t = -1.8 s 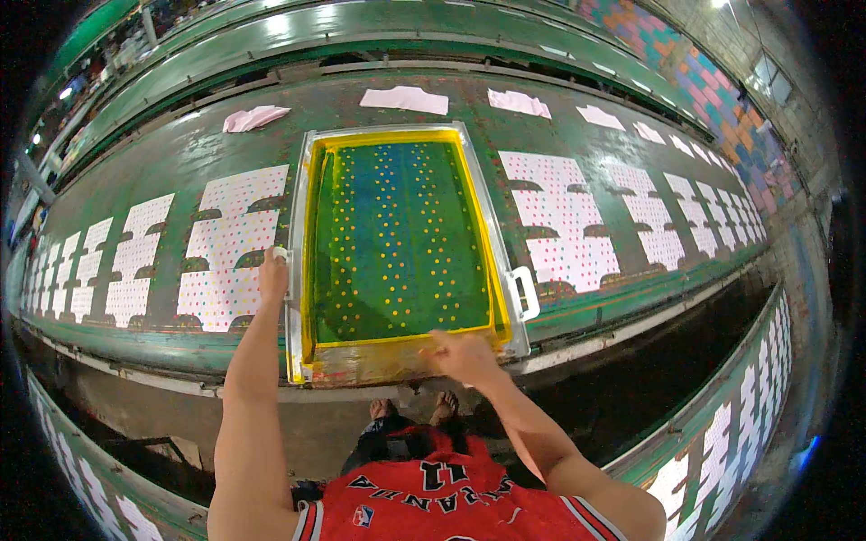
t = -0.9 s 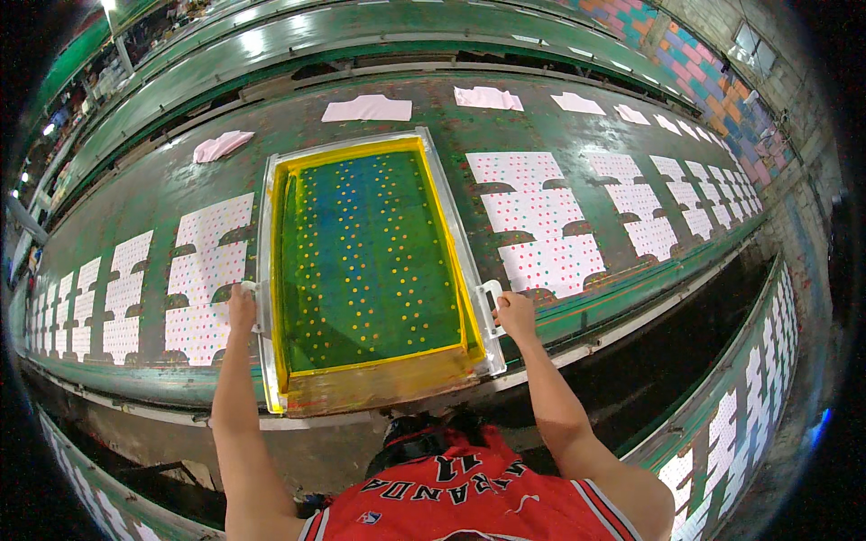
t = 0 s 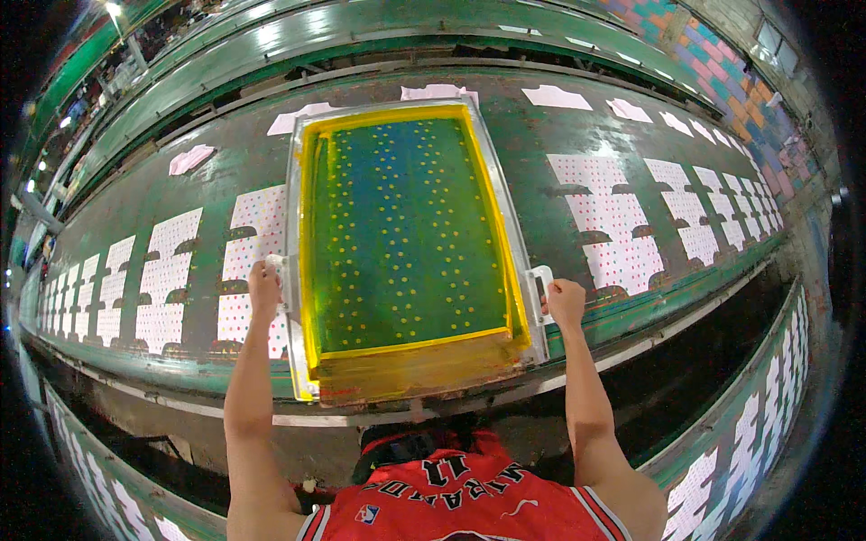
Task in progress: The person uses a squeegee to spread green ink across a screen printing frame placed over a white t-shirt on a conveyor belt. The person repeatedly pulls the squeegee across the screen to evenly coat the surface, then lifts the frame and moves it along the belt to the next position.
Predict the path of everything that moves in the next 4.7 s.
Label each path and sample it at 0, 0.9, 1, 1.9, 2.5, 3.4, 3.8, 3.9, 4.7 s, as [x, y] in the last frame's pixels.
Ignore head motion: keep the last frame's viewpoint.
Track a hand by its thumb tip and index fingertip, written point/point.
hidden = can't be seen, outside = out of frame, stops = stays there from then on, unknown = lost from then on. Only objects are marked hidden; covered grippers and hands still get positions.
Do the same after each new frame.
aluminum screen printing frame with green mesh: [406, 235] [455, 243] [454, 245] [452, 246] [456, 257] [452, 250] stops
long wooden squeegee: [419, 371] [419, 371] [419, 371] [474, 352] [489, 331] [475, 265] [442, 170] [440, 158] [442, 159]
left hand: [271, 267]/[273, 267] [322, 279]/[319, 280] [324, 279]/[319, 281] [339, 275]/[332, 272] [342, 273]/[339, 260] [337, 282]/[332, 267] [334, 293]/[329, 279] stops
right hand: [549, 284]/[547, 295] [586, 295]/[581, 300] [586, 294]/[582, 299] [510, 374]/[493, 350] [485, 360]/[489, 340] [484, 262]/[483, 252] [444, 167]/[445, 161] [437, 157]/[440, 151] [443, 155]/[445, 151]

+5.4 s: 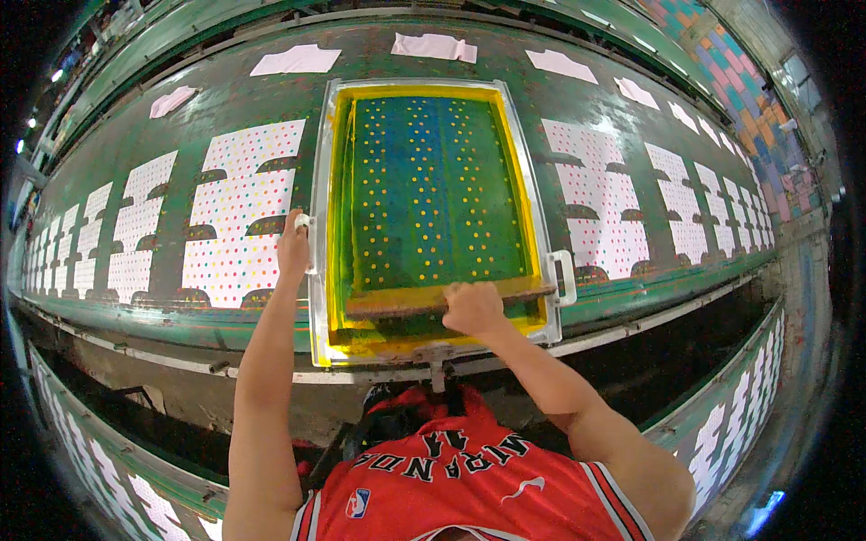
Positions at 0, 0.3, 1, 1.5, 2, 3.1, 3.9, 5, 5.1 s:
aluminum screen printing frame with green mesh: [429, 210] [429, 211] [460, 195] [582, 192] [602, 202] [599, 207] [596, 211] [585, 203] [585, 202]
long wooden squeegee: [451, 299] [445, 332] [580, 313] [580, 313] [580, 313] [604, 307] [617, 286] [576, 122] [577, 114]
left hand: [301, 227]/[299, 211] [301, 225]/[299, 208] [297, 195]/[294, 171] [478, 209]/[467, 190] [505, 219]/[497, 201] [514, 219]/[506, 205] [515, 215]/[507, 199] [515, 227]/[504, 214] [515, 228]/[506, 214]
right hand: [453, 311]/[455, 300] [438, 354]/[448, 330] [579, 248]/[572, 278] [656, 242]/[651, 262] [670, 248]/[665, 269] [637, 327]/[625, 307] [628, 296]/[629, 285] [578, 127]/[582, 125] [578, 120]/[583, 115]

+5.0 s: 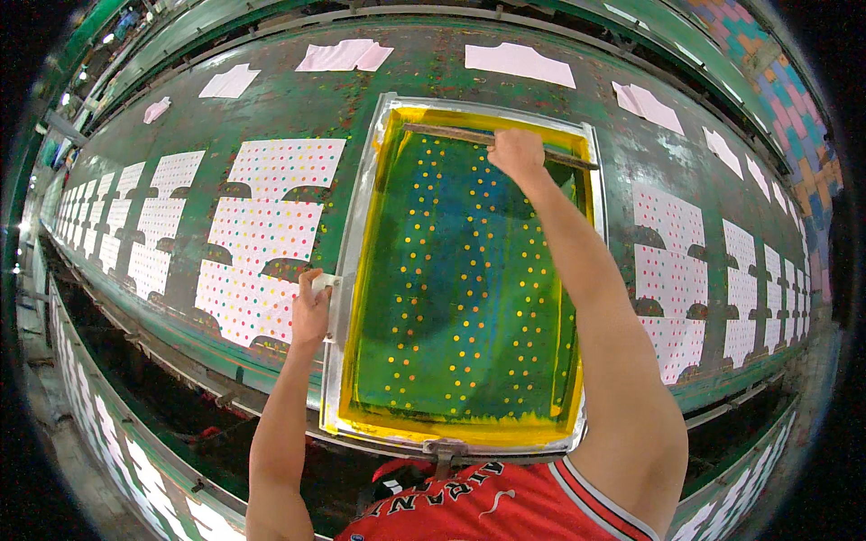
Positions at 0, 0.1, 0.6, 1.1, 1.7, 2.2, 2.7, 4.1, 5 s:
aluminum screen printing frame with green mesh: [470, 269] [471, 268] [472, 270] [475, 275] [478, 274] [477, 267] [479, 294] [469, 262] [567, 279]
long wooden squeegee: [502, 143] [505, 130] [504, 119] [495, 277] [463, 431] stops
left hand: [327, 290]/[317, 272] [326, 291]/[318, 272] [320, 294]/[316, 272] [325, 280]/[318, 260] [329, 266]/[322, 246] [327, 262]/[321, 242] [328, 265]/[321, 244] [310, 274]/[304, 255] [369, 265]/[361, 232]
right hand: [493, 151]/[504, 148] [496, 140]/[509, 133] [504, 124]/[507, 118] [491, 292]/[499, 280] [459, 449]/[469, 432] [544, 484]/[504, 450] [612, 366]/[602, 385] [617, 316]/[621, 321] [652, 357]/[650, 351]

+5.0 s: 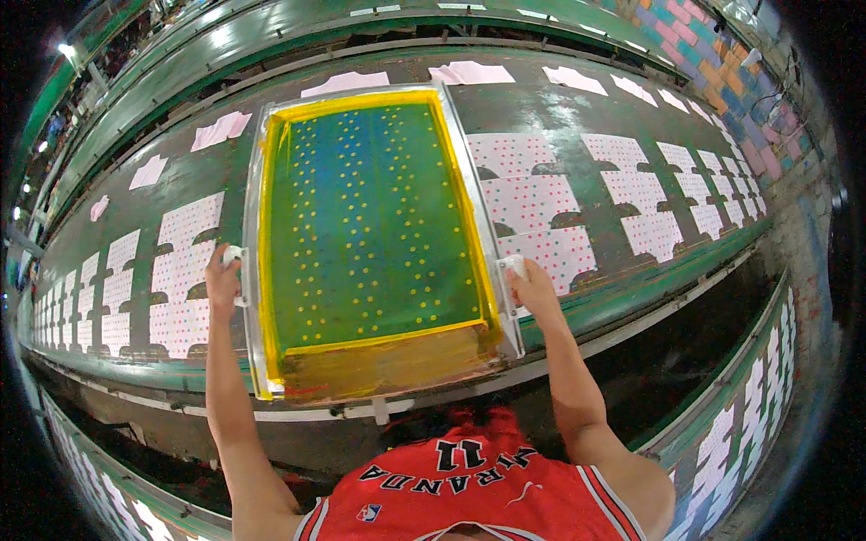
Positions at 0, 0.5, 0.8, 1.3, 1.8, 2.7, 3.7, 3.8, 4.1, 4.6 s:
aluminum screen printing frame with green mesh: [371, 227] [506, 212] [517, 216] [523, 217] [515, 223] [519, 227] [512, 223] stops
long wooden squeegee: [391, 362] [391, 362] [391, 362] [391, 362] [548, 333] [554, 333] [485, 131] [486, 130] [483, 113] [488, 141]
left hand: [237, 263]/[230, 243] [386, 255]/[373, 237] [401, 261]/[388, 245] [405, 260]/[390, 240] [407, 259]/[393, 241] [412, 255]/[398, 237] [413, 271]/[398, 254] stops
right hand: [508, 273]/[512, 270] [613, 250]/[615, 250] [621, 254]/[620, 255] [622, 259]/[624, 258] [585, 351]/[571, 331] [579, 338]/[579, 328] [495, 135]/[502, 128] [494, 133]/[501, 126] [492, 118]/[498, 109] [502, 140]/[506, 132]

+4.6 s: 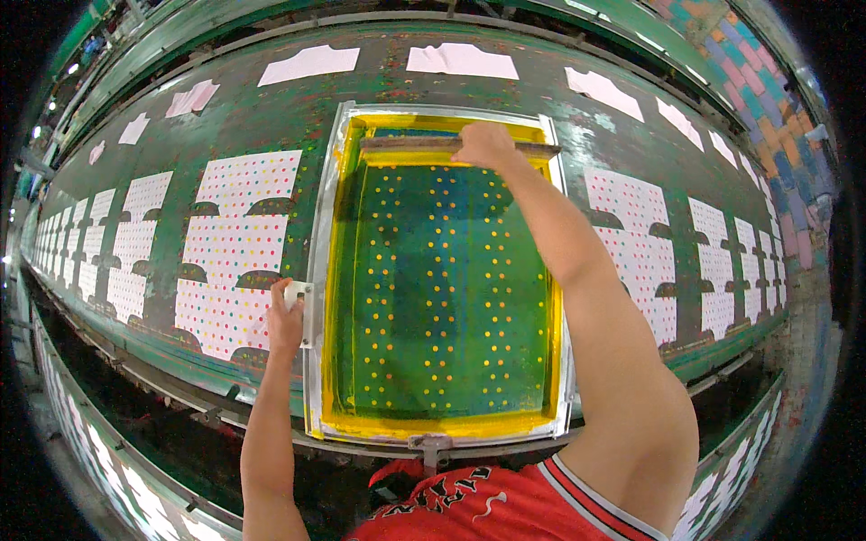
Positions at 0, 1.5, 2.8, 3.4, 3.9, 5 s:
aluminum screen printing frame with green mesh: [441, 268] [447, 270] [489, 270] [621, 272] [629, 276] [627, 280]
long wooden squeegee: [461, 149] [627, 393] stops
left hand: [298, 301]/[287, 279] [300, 283]/[289, 261] [307, 269]/[298, 240] [501, 291]/[493, 267] [520, 301]/[511, 277] [535, 300]/[526, 277]
right hand: [458, 159]/[470, 147] [547, 390]/[563, 379] [607, 344]/[626, 326] [685, 326]/[685, 323] [688, 327]/[689, 324] [629, 331]/[649, 297]

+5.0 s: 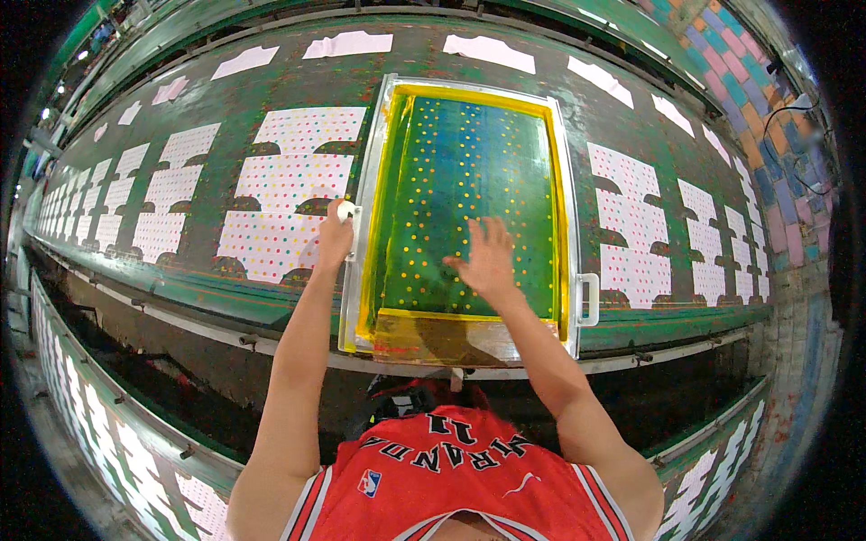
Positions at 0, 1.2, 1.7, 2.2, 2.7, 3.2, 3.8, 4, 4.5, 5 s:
right hand: [452, 260]/[477, 223] [413, 259]/[430, 211] [413, 250]/[433, 204] [407, 273]/[419, 222] [434, 193]/[466, 159] [421, 188]/[452, 153] [420, 183]/[448, 150] [422, 182]/[449, 148] [415, 177]/[442, 142] [420, 187]/[443, 147]

